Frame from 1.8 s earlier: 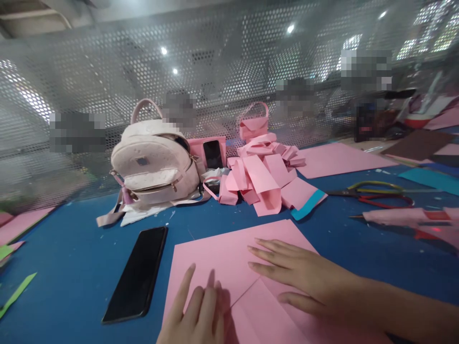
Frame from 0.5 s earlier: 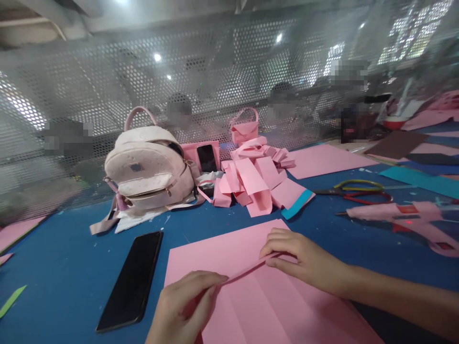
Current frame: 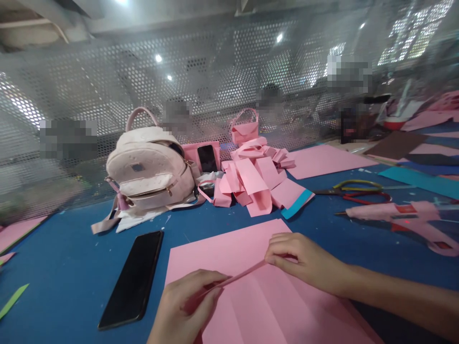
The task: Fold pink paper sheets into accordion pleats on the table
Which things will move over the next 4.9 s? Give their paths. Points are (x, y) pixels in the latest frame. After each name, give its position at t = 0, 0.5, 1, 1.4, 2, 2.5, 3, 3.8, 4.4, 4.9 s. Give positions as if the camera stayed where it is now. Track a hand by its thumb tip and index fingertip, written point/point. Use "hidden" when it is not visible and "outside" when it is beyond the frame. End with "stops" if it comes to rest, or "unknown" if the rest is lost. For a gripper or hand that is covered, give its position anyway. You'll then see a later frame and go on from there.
creased pink paper sheet: (269, 306) (271, 312) stops
left hand: (218, 286)/(229, 280) (225, 293)/(233, 287) (225, 293)/(232, 290) (226, 297)/(233, 291) (228, 301)/(233, 296) (229, 301)/(233, 294) (228, 301)/(234, 295) (225, 294)/(232, 288) (226, 294)/(232, 287) (225, 290)/(230, 287)
right hand: (263, 256)/(277, 271) (265, 266)/(285, 281) (266, 267)/(291, 277) (265, 267)/(290, 275) (265, 269)/(289, 276) (265, 270)/(289, 278) (266, 270)/(290, 278) (265, 269)/(292, 278) (265, 270)/(292, 277) (266, 271)/(295, 275)

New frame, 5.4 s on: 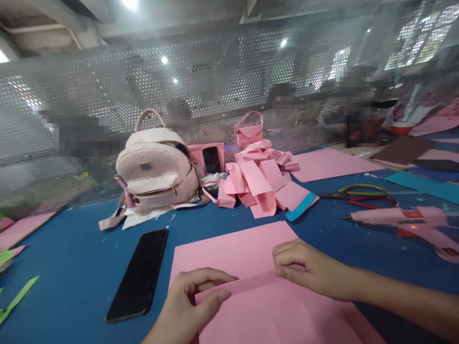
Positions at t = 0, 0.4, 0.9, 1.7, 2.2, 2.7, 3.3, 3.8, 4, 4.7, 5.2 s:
creased pink paper sheet: (274, 311) (274, 310) (267, 309) outside outside outside (242, 316) (236, 293) (236, 292) (239, 301) (235, 306)
left hand: (232, 288)/(237, 283) (232, 287)/(238, 283) (222, 269)/(220, 254) (242, 287)/(238, 252) (248, 325)/(245, 278) (219, 297)/(226, 292) (222, 281)/(235, 282) (217, 274)/(230, 253) (209, 271)/(220, 245) (213, 284)/(228, 276) (217, 271)/(225, 274)
right hand: (272, 271)/(300, 276) (271, 270)/(299, 275) (274, 252)/(302, 259) (267, 284)/(258, 284) (268, 279)/(260, 268) (283, 281)/(279, 285) (276, 271)/(266, 282) (260, 263)/(261, 267) (261, 253)/(263, 258) (263, 256)/(253, 263) (258, 259)/(265, 264)

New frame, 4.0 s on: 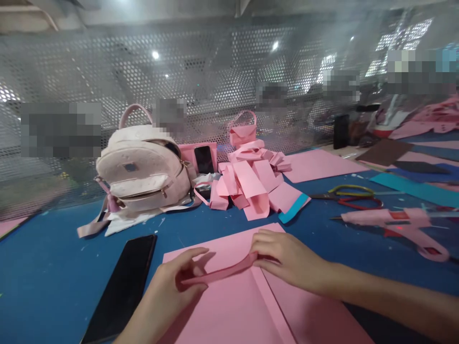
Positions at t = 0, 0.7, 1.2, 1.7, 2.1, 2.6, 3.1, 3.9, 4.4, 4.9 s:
creased pink paper sheet: (228, 306) (231, 317) (227, 325) (227, 318) (227, 318) (226, 319) (227, 319) (229, 334) (227, 325) (229, 330)
left hand: (199, 283)/(211, 254) (203, 299)/(219, 288) (207, 286)/(216, 287) (203, 275)/(208, 275) (206, 276)/(209, 275) (205, 276)/(208, 273) (205, 276)/(209, 271) (196, 286)/(208, 285) stops
right hand: (255, 260)/(257, 265) (257, 265)/(246, 272) (252, 269)/(259, 274) (248, 267)/(256, 264) (248, 265)/(248, 261) (245, 269)/(249, 262) (247, 269)/(254, 264) (255, 273)/(265, 277) (252, 264)/(262, 273) (253, 258)/(273, 272)

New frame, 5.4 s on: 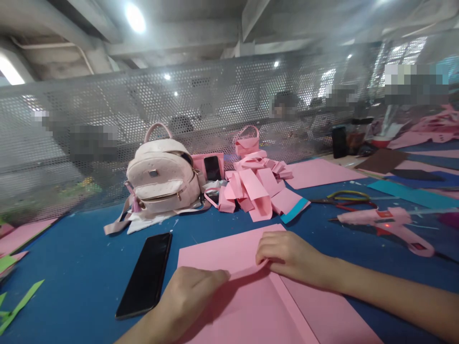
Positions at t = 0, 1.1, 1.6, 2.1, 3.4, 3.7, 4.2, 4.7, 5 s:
creased pink paper sheet: (244, 306) (252, 300) (246, 295) (247, 301) (247, 302) (246, 304) (257, 300) (256, 298) (260, 305)
left hand: (218, 282)/(231, 276) (227, 303)/(237, 291) (226, 261)/(228, 263) (225, 261)/(226, 266) (216, 258)/(222, 261) (214, 269)/(226, 269) (227, 320)/(239, 308) (227, 319)/(238, 306) (225, 308)/(238, 283)
right hand: (266, 258)/(261, 267) (265, 288)/(258, 274) (254, 255)/(250, 249) (254, 258)/(247, 250) (267, 262)/(275, 259) (266, 257)/(268, 262) (271, 262)/(257, 272) (281, 273)/(259, 277) (261, 285)/(254, 284)

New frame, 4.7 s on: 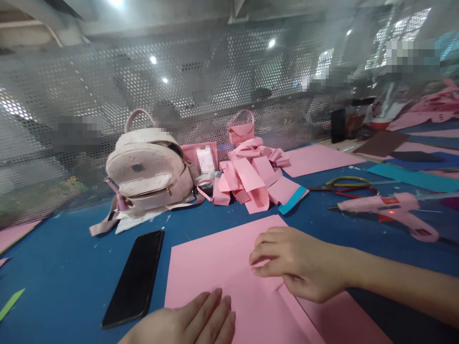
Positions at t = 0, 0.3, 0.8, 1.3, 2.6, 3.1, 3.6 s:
creased pink paper sheet: (252, 306) (257, 320) (259, 332) (260, 335) (266, 326) (262, 321) (262, 316)
left hand: (220, 332)/(233, 315) (214, 331)/(231, 294) (228, 291)/(235, 291) (228, 295)/(237, 296) unknown
right hand: (281, 275)/(256, 281) (258, 294)/(250, 291) (246, 279)/(240, 276) (247, 280)/(243, 280) (256, 294)/(255, 300) (255, 293)/(259, 298) (253, 285)/(253, 291)

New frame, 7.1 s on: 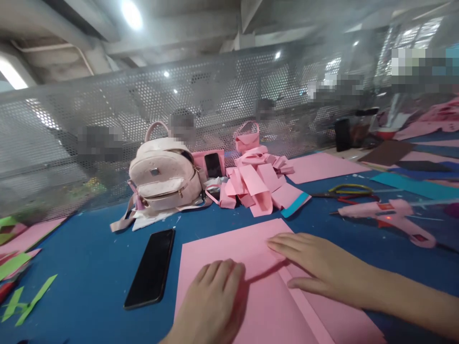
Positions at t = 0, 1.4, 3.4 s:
creased pink paper sheet: (260, 301) (246, 265) (235, 243)
left hand: (234, 291)/(247, 269) (265, 314)/(281, 289) unknown
right hand: (287, 284)/(268, 248) (287, 274)/(287, 281) (258, 247)/(266, 250)

